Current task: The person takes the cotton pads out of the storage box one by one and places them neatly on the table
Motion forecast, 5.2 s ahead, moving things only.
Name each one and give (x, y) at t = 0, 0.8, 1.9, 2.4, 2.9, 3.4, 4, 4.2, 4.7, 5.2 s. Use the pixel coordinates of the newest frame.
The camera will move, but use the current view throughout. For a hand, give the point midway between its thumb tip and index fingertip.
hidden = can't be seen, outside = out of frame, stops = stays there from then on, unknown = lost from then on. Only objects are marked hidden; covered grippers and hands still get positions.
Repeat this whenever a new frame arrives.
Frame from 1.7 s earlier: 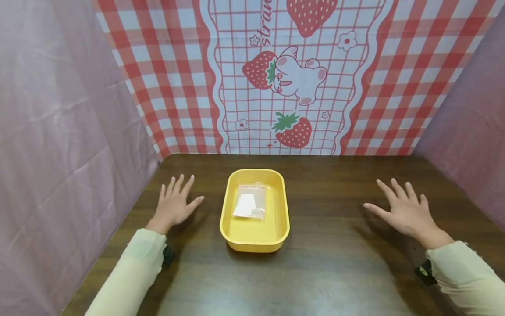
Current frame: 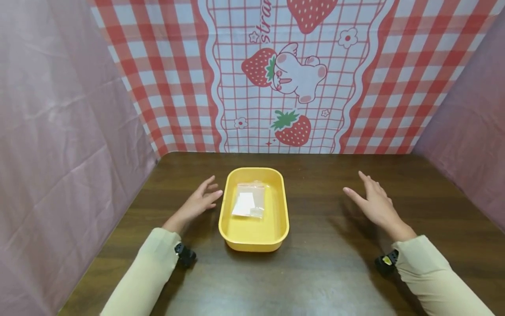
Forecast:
left hand: (223, 183) (232, 195) stops

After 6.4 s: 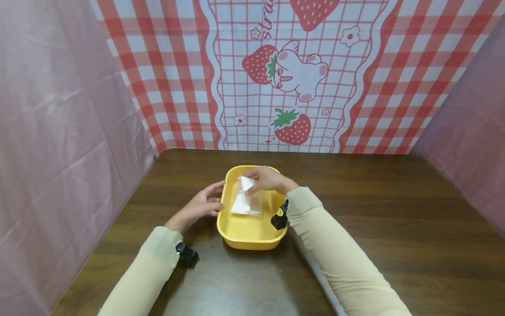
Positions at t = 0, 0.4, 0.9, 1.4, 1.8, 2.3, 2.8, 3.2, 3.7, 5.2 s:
cotton pad in clear zip bag: (249, 184) (254, 178) (263, 175) (280, 178) (298, 185) (311, 192) (318, 197) (318, 201) (318, 200) (323, 200)
right hand: (249, 185) (253, 179) (261, 175) (278, 177) (296, 185) (309, 191) (316, 197) (316, 202) (316, 198) (297, 174)

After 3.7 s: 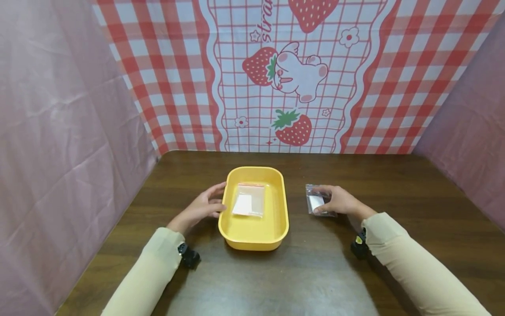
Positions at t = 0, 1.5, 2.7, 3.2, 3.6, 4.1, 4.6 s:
right hand: (317, 199) (297, 174) (265, 160) (254, 159) (249, 169) (248, 187) (248, 200)

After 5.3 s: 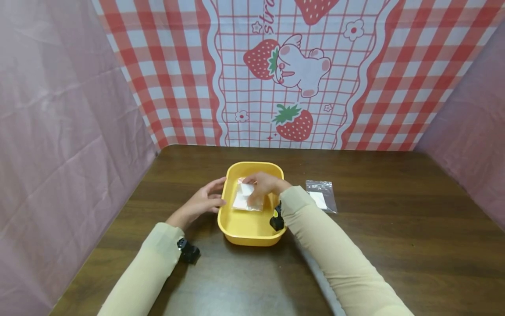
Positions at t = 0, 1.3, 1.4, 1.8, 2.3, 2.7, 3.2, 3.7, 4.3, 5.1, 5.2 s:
cotton pad in clear zip bag: (249, 191) (250, 173) (251, 173) (258, 175) (279, 186) (298, 201) (321, 213) (342, 214) (359, 200) stops
right hand: (250, 193) (249, 173) (249, 173) (256, 174) (276, 185) (292, 200) (314, 211) (336, 212) (355, 198) (359, 199) (359, 200)

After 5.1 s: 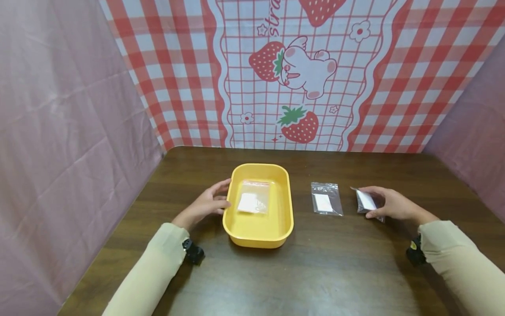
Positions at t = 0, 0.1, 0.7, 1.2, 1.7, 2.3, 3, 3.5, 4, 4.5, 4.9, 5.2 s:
right hand: (365, 201) (366, 203) (365, 204) (359, 197) (345, 197) (327, 190) (310, 180) (299, 168) (286, 160) (273, 152) (262, 152) (255, 162)

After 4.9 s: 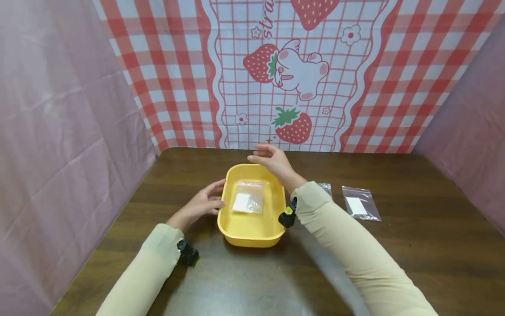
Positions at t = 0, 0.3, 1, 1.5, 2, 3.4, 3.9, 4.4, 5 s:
cotton pad in clear zip bag: (249, 198) (249, 198) (249, 198) (247, 198) (246, 194) (262, 178) (282, 190) (303, 203) (329, 220)
right hand: (257, 152) (250, 162) (243, 196) (247, 201) (246, 193) (262, 178) (280, 191) (299, 205) (324, 219)

